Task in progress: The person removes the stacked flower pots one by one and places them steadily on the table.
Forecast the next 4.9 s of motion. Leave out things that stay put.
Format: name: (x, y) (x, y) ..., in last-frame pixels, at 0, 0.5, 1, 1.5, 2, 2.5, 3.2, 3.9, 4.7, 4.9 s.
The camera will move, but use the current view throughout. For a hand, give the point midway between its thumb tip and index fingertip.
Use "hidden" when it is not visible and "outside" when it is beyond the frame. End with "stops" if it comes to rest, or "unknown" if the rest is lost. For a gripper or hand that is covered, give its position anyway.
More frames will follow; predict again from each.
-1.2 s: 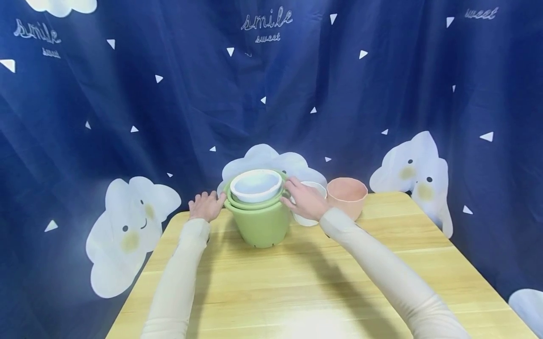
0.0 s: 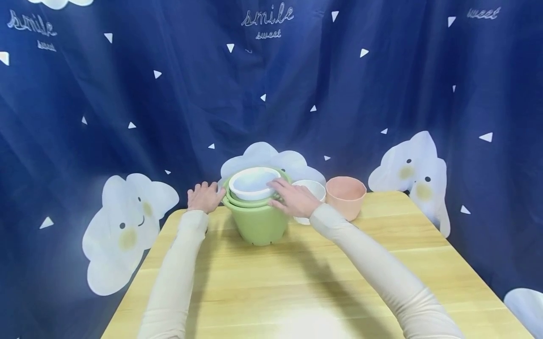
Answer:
white flower pot with yellow label: (255, 186) (255, 185) (255, 185) (255, 184) (255, 182) (255, 180) (255, 175) (261, 162) (302, 165) (314, 171)
right hand: (266, 194) (264, 194) (264, 197) (265, 197) (264, 195) (265, 190) (266, 180) (272, 165) (314, 172) (326, 179)

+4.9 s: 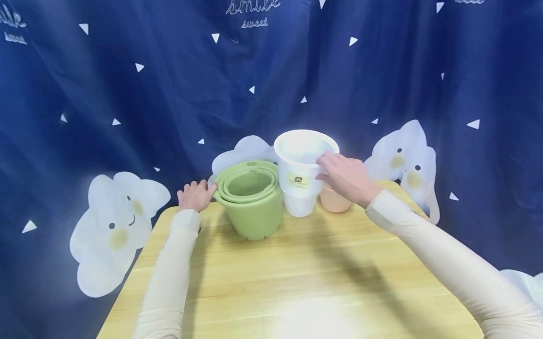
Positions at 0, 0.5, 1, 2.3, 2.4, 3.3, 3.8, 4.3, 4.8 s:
white flower pot with yellow label: (304, 164) (333, 175) (346, 187) (353, 218) stops
right hand: (317, 172) (346, 184) (358, 200) (363, 230) (364, 231) (351, 206) (297, 183) (259, 195) (251, 200)

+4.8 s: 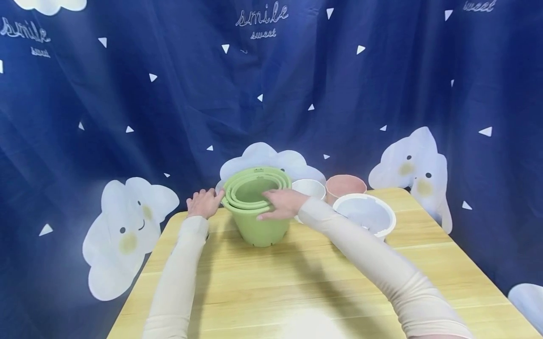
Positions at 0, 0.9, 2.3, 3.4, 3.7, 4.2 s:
small green flower pot: (256, 191) (258, 190) (255, 183) (253, 173) (255, 169) (260, 164)
right hand: (258, 205) (261, 202) (261, 193) (262, 182) (264, 175) (270, 170)

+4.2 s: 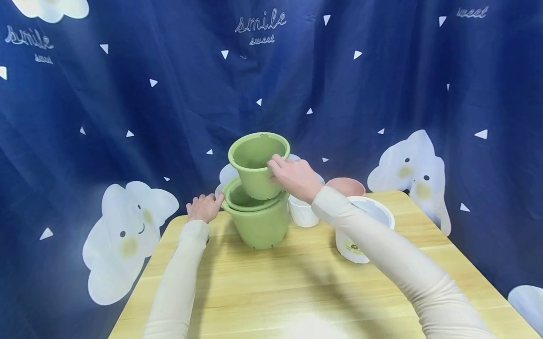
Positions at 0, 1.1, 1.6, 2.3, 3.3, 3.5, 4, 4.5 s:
small green flower pot: (260, 167) (287, 172) (299, 180) (312, 196) (309, 235) (308, 237) stops
right hand: (269, 173) (296, 182) (311, 191) (326, 213) (323, 250) (322, 252) stops

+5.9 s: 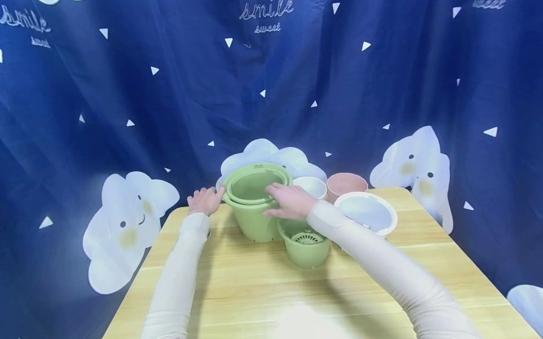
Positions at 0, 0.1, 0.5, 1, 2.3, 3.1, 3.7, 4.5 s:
medium green flower pot with label: (257, 186) (257, 186) (257, 186) (257, 187) (252, 180) (252, 168) (253, 157) (248, 177)
right hand: (263, 203) (261, 202) (253, 207) (253, 207) (258, 195) (261, 180) (261, 168) (263, 194)

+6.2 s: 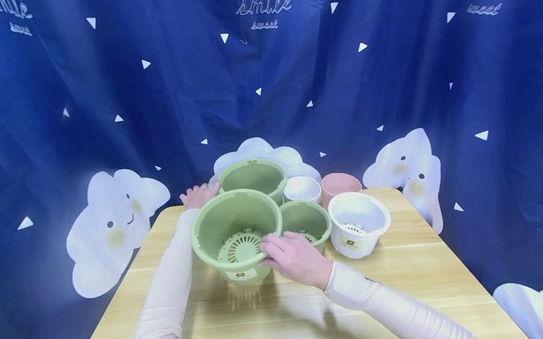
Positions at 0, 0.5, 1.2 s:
medium green flower pot with label: (238, 237) (242, 251) (242, 252)
right hand: (257, 258) (260, 271) (258, 272)

